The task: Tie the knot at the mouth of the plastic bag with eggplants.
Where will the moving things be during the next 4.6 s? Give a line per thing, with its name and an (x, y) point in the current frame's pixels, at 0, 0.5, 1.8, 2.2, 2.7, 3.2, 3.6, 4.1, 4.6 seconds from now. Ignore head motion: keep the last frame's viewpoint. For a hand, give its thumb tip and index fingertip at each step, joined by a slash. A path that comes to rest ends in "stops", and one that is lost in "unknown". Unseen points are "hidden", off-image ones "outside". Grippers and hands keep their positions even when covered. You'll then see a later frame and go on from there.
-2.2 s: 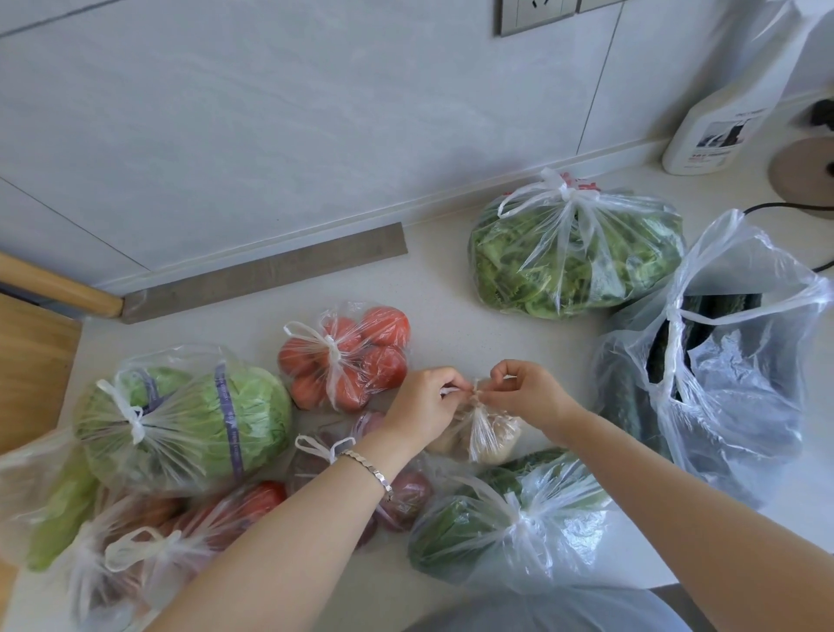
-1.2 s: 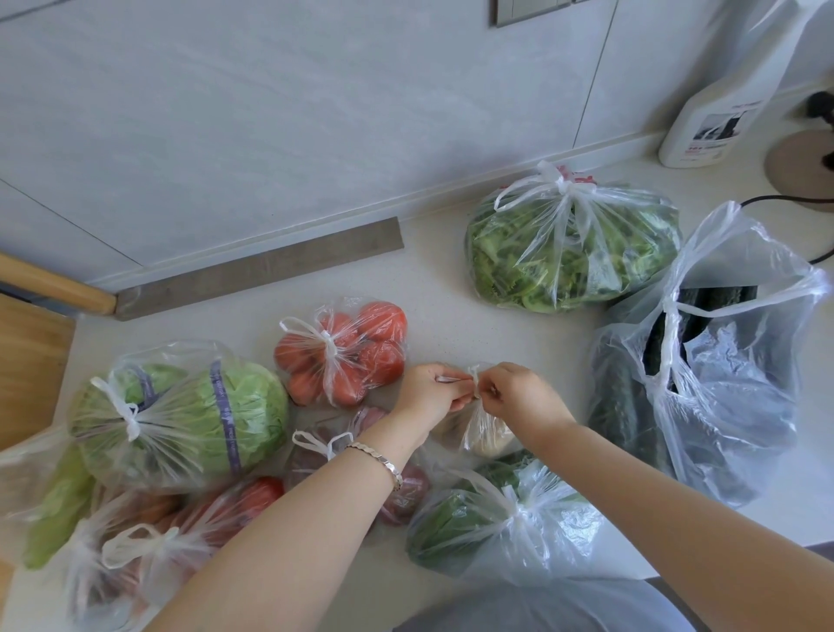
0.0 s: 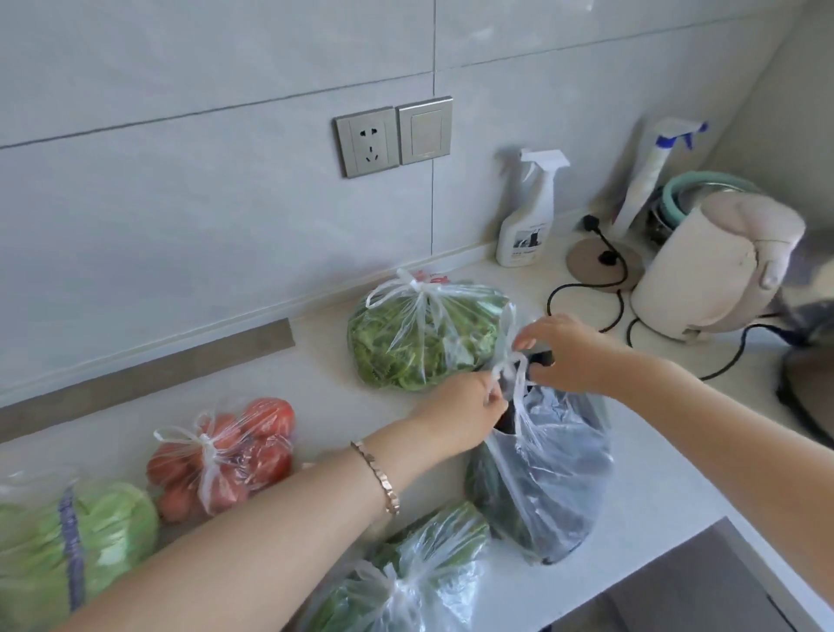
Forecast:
large bag of dark eggplants: (541, 456) (600, 436) (592, 419) (567, 440) (593, 429) (557, 444) (571, 423) (575, 434) (593, 427)
left hand: (503, 394)/(497, 412) (503, 301)/(481, 330) (570, 365)/(541, 381) (492, 416)/(506, 446) (575, 366)/(530, 324) (548, 426)/(525, 412) (553, 382)/(527, 353) (525, 369)/(525, 364) (568, 345)/(581, 362)
right hand: (526, 364)/(507, 341) (577, 306)/(623, 315) (601, 306)/(624, 307) (634, 396)/(648, 394) (586, 369)/(604, 300) (554, 403)/(546, 398) (577, 374)/(553, 355) (584, 350)/(601, 377) (571, 346)/(562, 333)

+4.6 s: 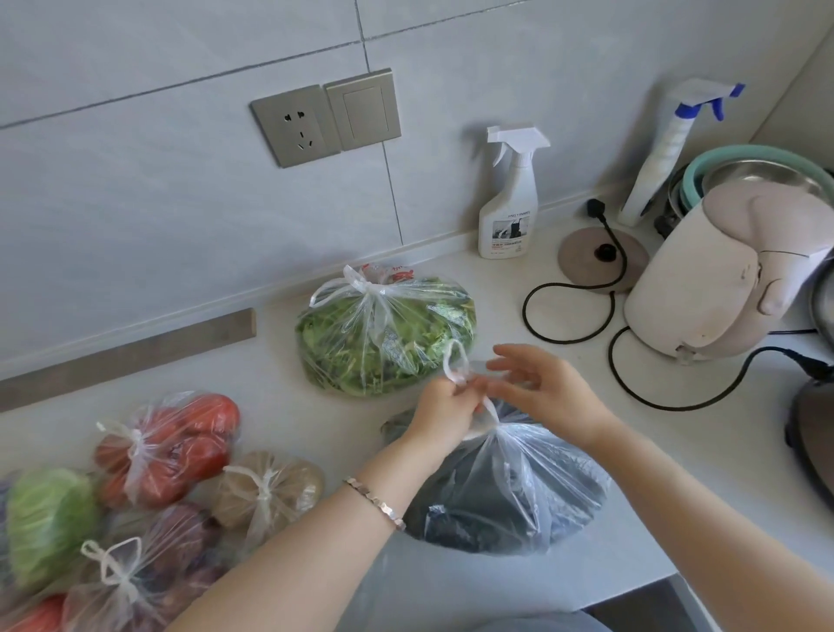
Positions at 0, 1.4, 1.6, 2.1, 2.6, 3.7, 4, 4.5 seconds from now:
left hand: (489, 375)/(493, 399) (468, 390)/(466, 391) (492, 394)/(491, 403) (491, 395)/(482, 413) (487, 394)/(481, 406) (486, 405)/(486, 420) (459, 407)/(467, 426) (426, 396)/(434, 410)
right hand: (483, 381)/(478, 363) (494, 391)/(486, 409) (503, 390)/(495, 412) (495, 387)/(528, 369) (501, 416)/(493, 416) (498, 427)/(498, 429) (509, 432)/(531, 457) (471, 410)/(490, 421)

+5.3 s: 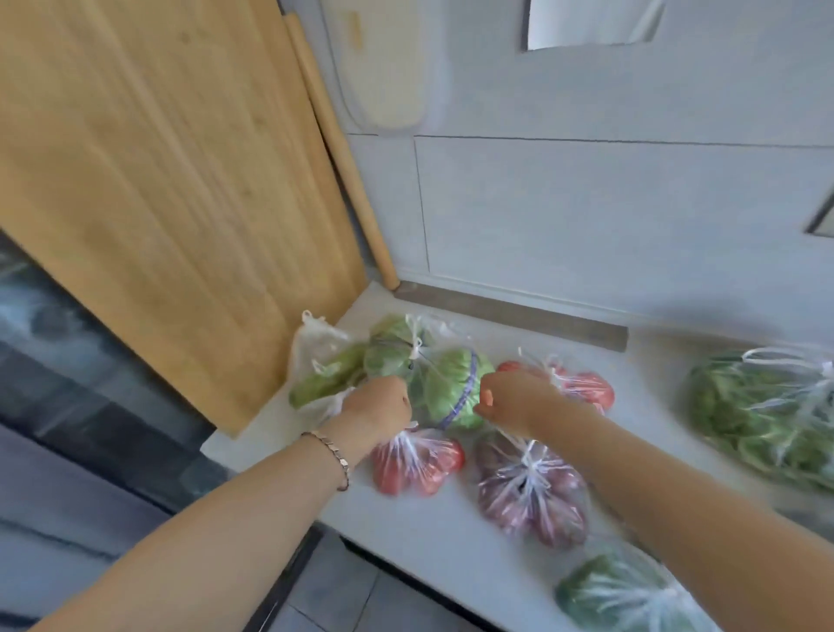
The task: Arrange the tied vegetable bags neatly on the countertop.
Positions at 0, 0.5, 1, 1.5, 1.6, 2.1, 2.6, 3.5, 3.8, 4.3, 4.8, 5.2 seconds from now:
bag of tomatoes: (567, 387) (567, 387) (567, 387) (567, 387) (567, 387) (567, 387) (567, 387) (567, 387) (567, 387) (567, 387) (542, 401) (527, 394)
bag of tomatoes: (417, 460) (417, 460) (417, 460) (417, 460) (417, 460) (417, 460) (417, 460) (328, 398) (328, 397) (341, 392) stops
bag of red onions: (532, 489) (532, 489) (532, 489) (532, 489) (532, 489) (532, 489) (532, 489) (532, 489) (532, 489) (532, 489) (526, 483) (432, 415)
bag of carrots: hidden (354, 423) (354, 423) (354, 423) (354, 423) (354, 423) (354, 423) (278, 385) (281, 389) (290, 372) stops
bag of two cabbages: (430, 371) (422, 375) (437, 386) (418, 336) (410, 324) (380, 314) stops
bag with light green zucchini: (325, 371) (325, 334) (322, 357) (340, 298) (340, 300) (329, 305) stops
left hand: (400, 398)/(398, 414) (329, 337)/(328, 309) (335, 337)/(327, 339) (345, 281)/(345, 285) (343, 281)/(347, 286) (339, 272)/(340, 274) (367, 399)/(365, 378) (280, 361)/(277, 356) (296, 362)/(300, 355) (474, 435)/(491, 415) (497, 465)/(496, 450) (422, 398)/(408, 394)
right hand: (475, 400)/(482, 401) (399, 339)/(425, 331) (393, 339)/(410, 351) (406, 282)/(406, 289) (402, 272)/(398, 281) (372, 268)/(368, 272) (365, 434)/(391, 403) (328, 391)/(324, 388) (324, 396)/(324, 396) (540, 395)/(556, 368) (547, 389)/(551, 384) (512, 361)/(537, 375)

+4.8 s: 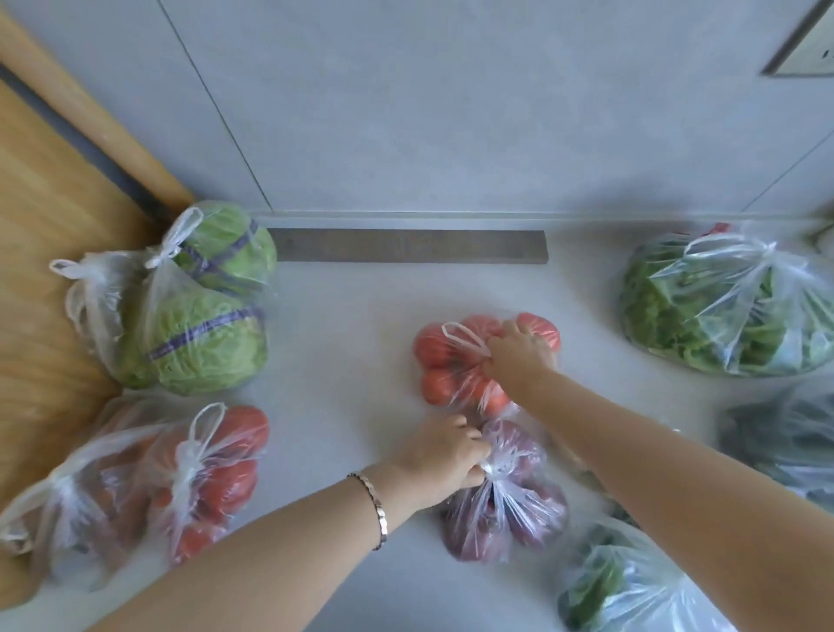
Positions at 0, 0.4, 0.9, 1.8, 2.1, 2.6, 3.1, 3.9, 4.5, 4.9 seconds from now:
small bag of mushrooms: (600, 441) (600, 441) (600, 441) (600, 441) (600, 441) (625, 426) (541, 301) (462, 280) (452, 273) (445, 269)
bag of leafy greens: (730, 302) (730, 302) (730, 302) (730, 302) (730, 302) (730, 302) (730, 302) (730, 302) (705, 315) (527, 282)
bag of dark green vegetables: (632, 582) (632, 582) (632, 582) (632, 582) (632, 582) (613, 546) (434, 297) (379, 288) stops
bag of tomatoes: (482, 362) (465, 367) (339, 285) (311, 295) stops
bag of red onions: (502, 493) (356, 455) (284, 422) (358, 437) stops
left hand: (463, 487)/(456, 470) (333, 434)/(311, 448) (261, 418)/(232, 432) (412, 422)/(416, 402) (674, 603)/(636, 508) (632, 508)/(630, 516) (441, 267)/(447, 288) (476, 278)/(473, 237) (472, 303)/(478, 283) (469, 304)/(471, 283)
right hand: (490, 353)/(489, 340) (440, 334)/(478, 346) (324, 255)/(337, 274) (542, 393)/(547, 394) (625, 475)/(631, 416) (639, 416)/(628, 402) (547, 295)/(563, 296) (592, 238)/(603, 186) (720, 257)/(708, 257) (602, 217)/(597, 221)

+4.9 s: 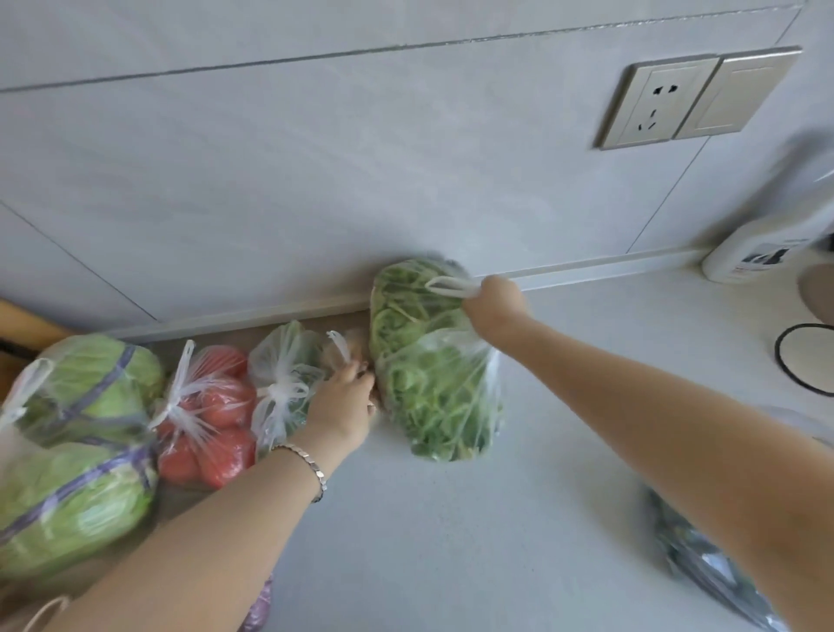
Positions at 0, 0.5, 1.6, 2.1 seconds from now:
large bag of dark eggplants: (736, 534) (736, 534) outside outside
left hand: (369, 400)/(373, 373) (401, 404)/(392, 413) (446, 501)/(445, 526) (280, 544)/(273, 572)
right hand: (479, 298)/(479, 299) (537, 367)/(531, 364) (817, 526)/outside outside

